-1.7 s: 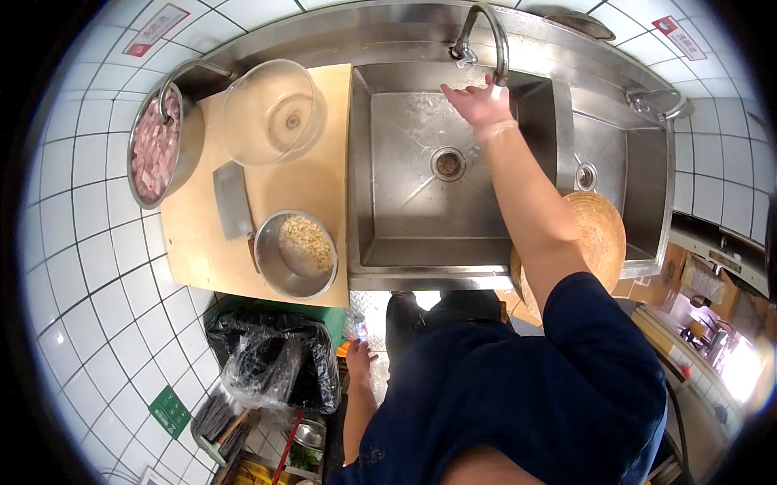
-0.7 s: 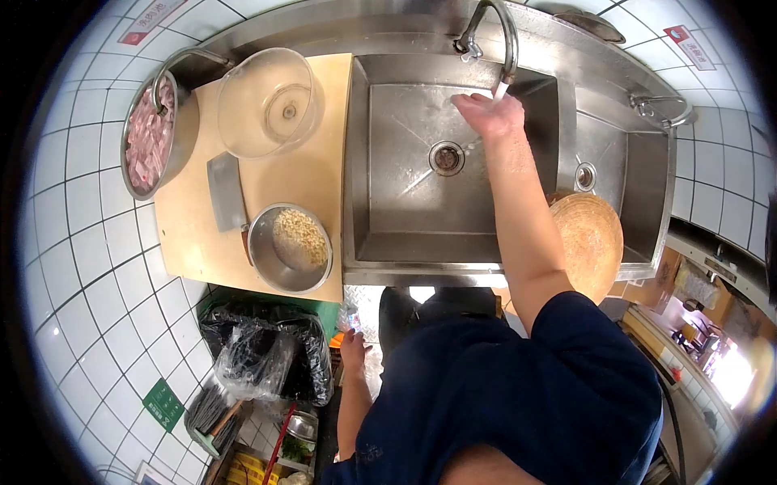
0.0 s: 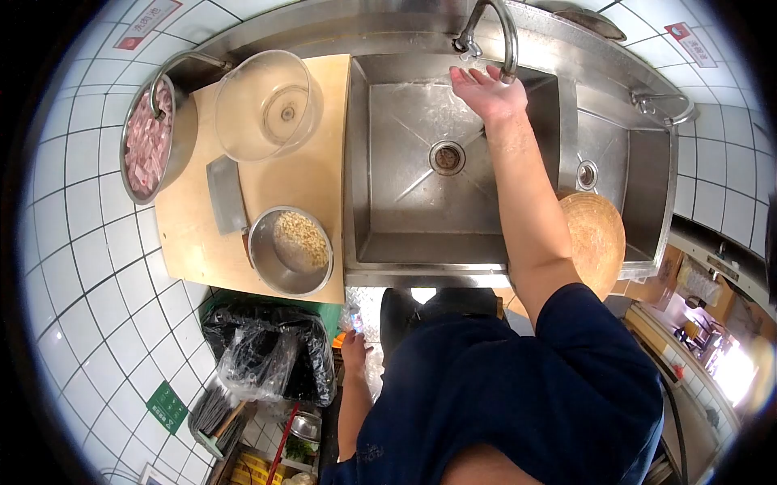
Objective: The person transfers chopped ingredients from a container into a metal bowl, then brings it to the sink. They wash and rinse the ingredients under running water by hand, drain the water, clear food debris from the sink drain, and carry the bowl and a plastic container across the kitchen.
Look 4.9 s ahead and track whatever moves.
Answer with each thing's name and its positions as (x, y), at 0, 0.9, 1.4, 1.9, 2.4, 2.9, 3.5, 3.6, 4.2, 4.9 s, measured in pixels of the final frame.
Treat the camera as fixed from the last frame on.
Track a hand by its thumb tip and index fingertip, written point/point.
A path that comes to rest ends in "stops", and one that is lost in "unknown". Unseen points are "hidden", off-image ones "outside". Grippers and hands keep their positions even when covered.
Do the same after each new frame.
dark steel wool scrubber: hidden hidden (496, 132) (491, 125) (452, 153) (454, 182) (436, 194) (413, 195) (398, 129) (388, 96)
right hand: (495, 71)/(474, 69) (505, 61)/(485, 49) (527, 57)/(499, 50) (487, 133)/(500, 118) (454, 163)/(464, 154) (447, 188)/(462, 185) (435, 186)/(438, 188) (412, 187)/(414, 188) (404, 136)/(415, 128) (490, 39)/(461, 41)

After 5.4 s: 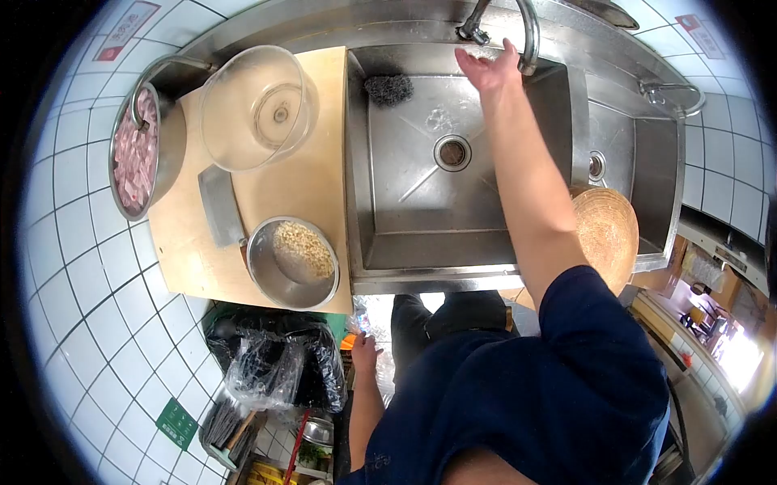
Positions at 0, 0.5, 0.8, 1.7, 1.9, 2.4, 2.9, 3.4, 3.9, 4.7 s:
metal bowl of chopped ingredients: (293, 263) (293, 263) (293, 263) (293, 263) (293, 263) (293, 263) (293, 263) (293, 263) (293, 263) (280, 288)
clear plastic container: (260, 109) (260, 109) (260, 109) (260, 109) (260, 109) (260, 109) (260, 109) (260, 109) (260, 109) (298, 132)
left hand: (370, 338)/(368, 331) (374, 338)/(369, 331) (375, 336)/(370, 329) (372, 331)/(372, 328) (373, 334)/(370, 328) (373, 334)/(369, 329) (371, 336)/(369, 331) (372, 341)/(368, 335) (346, 341)/(338, 333) (276, 330)/(280, 322)
right hand: (502, 43)/(480, 59) (502, 76)/(478, 77) (524, 65)/(492, 61) (530, 43)/(504, 38) (533, 44)/(501, 38) (536, 44)/(502, 41) (527, 35)/(510, 39) (479, 33)/(485, 32) (428, 142)/(431, 123) (317, 161)/(317, 167)

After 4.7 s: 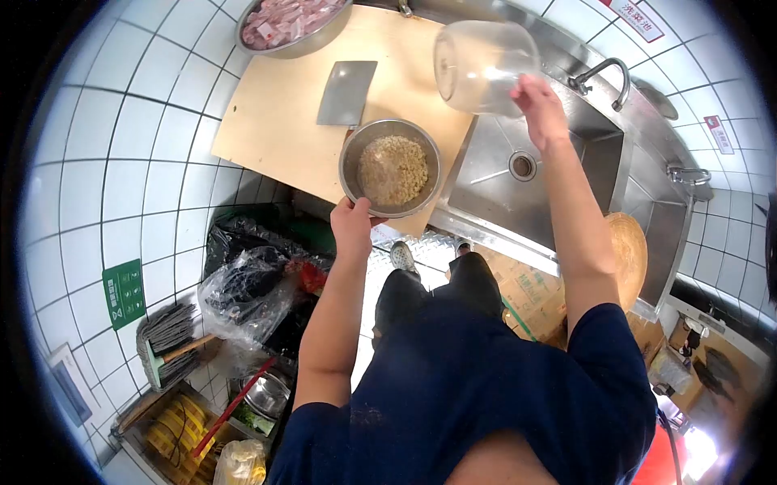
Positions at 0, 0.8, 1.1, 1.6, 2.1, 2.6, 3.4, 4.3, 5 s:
metal bowl of chopped ingredients: (390, 169) (321, 300) (345, 373) (391, 459) outside outside outside outside outside
clear plastic container: (487, 68) (529, 62) (491, 43) (284, 183) (355, 456) outside outside outside outside
left hand: (366, 200)/(373, 197) (326, 329)/(327, 319) (363, 389)/(362, 381) (414, 448)/(409, 444) (443, 479)/(440, 476) outside outside outside outside
right hand: (526, 79)/(520, 82) (581, 104)/(573, 109) (550, 86)/(546, 93) (319, 187)/(315, 196) (369, 477)/(364, 476) outside outside outside outside

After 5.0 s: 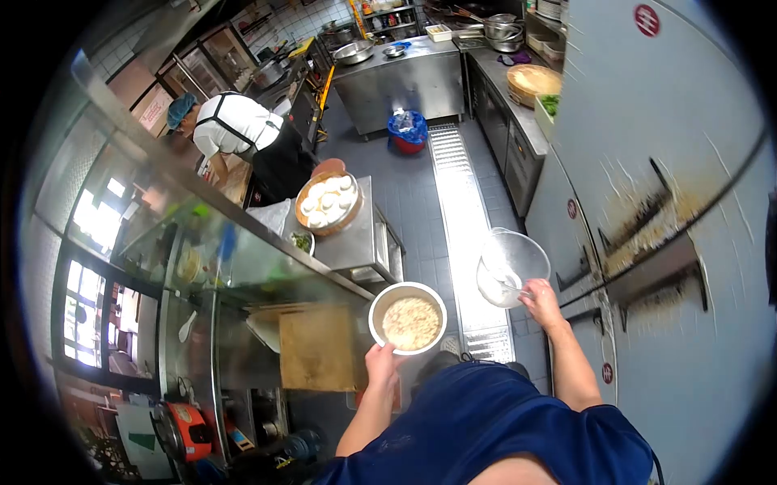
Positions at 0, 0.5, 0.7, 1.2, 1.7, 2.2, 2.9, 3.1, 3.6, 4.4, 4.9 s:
metal bowl of chopped ingredients: (408, 319) (439, 104) (454, 74) (500, 44) (531, 70) (528, 70) hidden hidden hidden hidden hidden
clear plastic container: (512, 268) (501, 177) (497, 152) (517, 137) (522, 189) (549, 286) (531, 437) (534, 481) outside outside hidden
left hand: (393, 344)/(395, 337) (425, 180)/(428, 179) (434, 148)/(436, 147) (479, 76)/(480, 77) (520, 72)/(522, 76) (539, 211)/(537, 220) (548, 406)/(561, 422) (557, 458)/(566, 466) outside outside outside
right hand: (522, 298)/(526, 292) (509, 201)/(513, 195) (505, 172)/(508, 166) (517, 152)/(520, 149) (501, 193)/(506, 194) (512, 278)/(515, 281) (500, 423)/(496, 461) (508, 464)/outside outside outside outside

